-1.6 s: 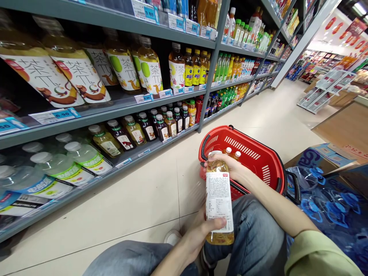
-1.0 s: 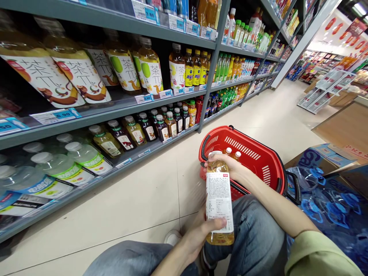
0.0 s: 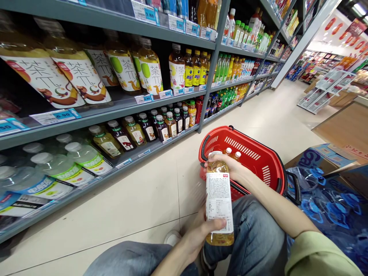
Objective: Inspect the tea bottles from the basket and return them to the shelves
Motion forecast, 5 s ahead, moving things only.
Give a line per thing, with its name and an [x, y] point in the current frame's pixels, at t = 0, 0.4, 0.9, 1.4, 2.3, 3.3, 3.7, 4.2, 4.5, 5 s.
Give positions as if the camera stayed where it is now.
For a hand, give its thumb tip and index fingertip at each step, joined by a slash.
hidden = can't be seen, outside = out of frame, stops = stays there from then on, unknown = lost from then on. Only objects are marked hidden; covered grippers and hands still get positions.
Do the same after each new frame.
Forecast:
yellow tea bottle with white illustrated label: [219, 202] [219, 202] [219, 202] [216, 189] [222, 194] [218, 189] [207, 192] [206, 196] [211, 202] [209, 198]
left hand: [225, 222]/[225, 203] [225, 222]/[225, 203] [225, 222]/[225, 203] [215, 204]/[211, 192] [209, 220]/[230, 216] [207, 204]/[221, 203] [198, 204]/[212, 204] [202, 210]/[214, 213] [207, 215]/[228, 227] [201, 206]/[221, 218]
right hand: [209, 161]/[212, 159] [209, 161]/[211, 159] [209, 161]/[211, 159] [213, 153]/[217, 153] [223, 149]/[219, 151] [218, 147]/[216, 150] [208, 154]/[209, 153] [208, 159]/[204, 154] [212, 154]/[207, 151] [209, 153]/[203, 148]

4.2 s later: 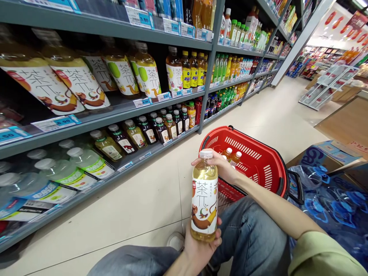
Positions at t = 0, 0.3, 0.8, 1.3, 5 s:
yellow tea bottle with white illustrated label: [205, 198] [210, 205] [208, 201] [200, 201] hidden
left hand: [202, 212]/[214, 215] [207, 217]/[229, 229] [201, 208]/[221, 220] [191, 209]/[201, 205] [99, 109]/[98, 108]
right hand: [206, 161]/[201, 156] [209, 156]/[205, 153] [206, 155]/[201, 150] [199, 191]/[197, 170] unknown

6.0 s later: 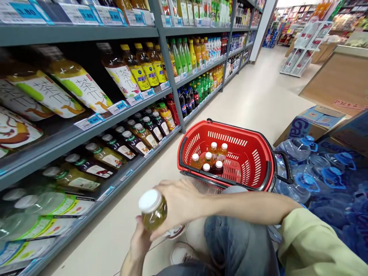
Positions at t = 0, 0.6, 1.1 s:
yellow tea bottle with white illustrated label: [154, 215] [162, 234] [147, 244]
right hand: [146, 244]/[152, 204] [138, 233]/[153, 195] [136, 230]/[142, 193]

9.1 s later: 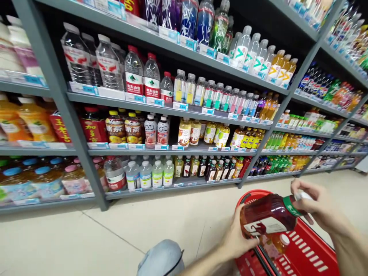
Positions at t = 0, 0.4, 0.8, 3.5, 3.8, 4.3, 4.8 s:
dark red tea bottle with green neck band: [271, 215] [255, 217] [241, 196] [227, 217] [225, 218] [221, 221] [217, 218]
right hand: [291, 203]/[297, 201] [263, 184]/[259, 180] [236, 221]/[238, 204] [233, 221]/[228, 214] [230, 225]/[228, 213] [223, 230]/[227, 215] unknown

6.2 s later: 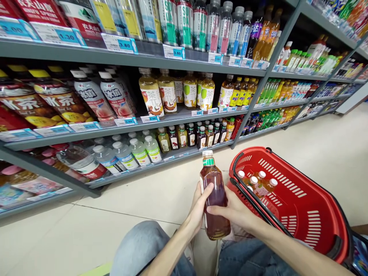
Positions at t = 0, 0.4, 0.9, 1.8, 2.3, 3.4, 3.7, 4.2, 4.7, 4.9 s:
dark red tea bottle with green neck band: [214, 198] [208, 197] [207, 209] [209, 218] [209, 220] [230, 218] [244, 230] [232, 219] [232, 215] [232, 215]
left hand: [211, 183]/[211, 178] [204, 180]/[211, 181] [197, 182]/[212, 188] [200, 188]/[220, 203] [201, 189]/[217, 197] [233, 230]/[237, 189] outside/[252, 210] [241, 231]/[230, 199] [242, 227]/[229, 199] [242, 228]/[228, 199]
right hand: [207, 208]/[209, 190] [214, 194]/[210, 185] [216, 194]/[220, 196] [216, 204]/[229, 211] [216, 197]/[230, 208] [229, 188]/[228, 191] [266, 187]/[255, 193] [225, 178]/[229, 181] stops

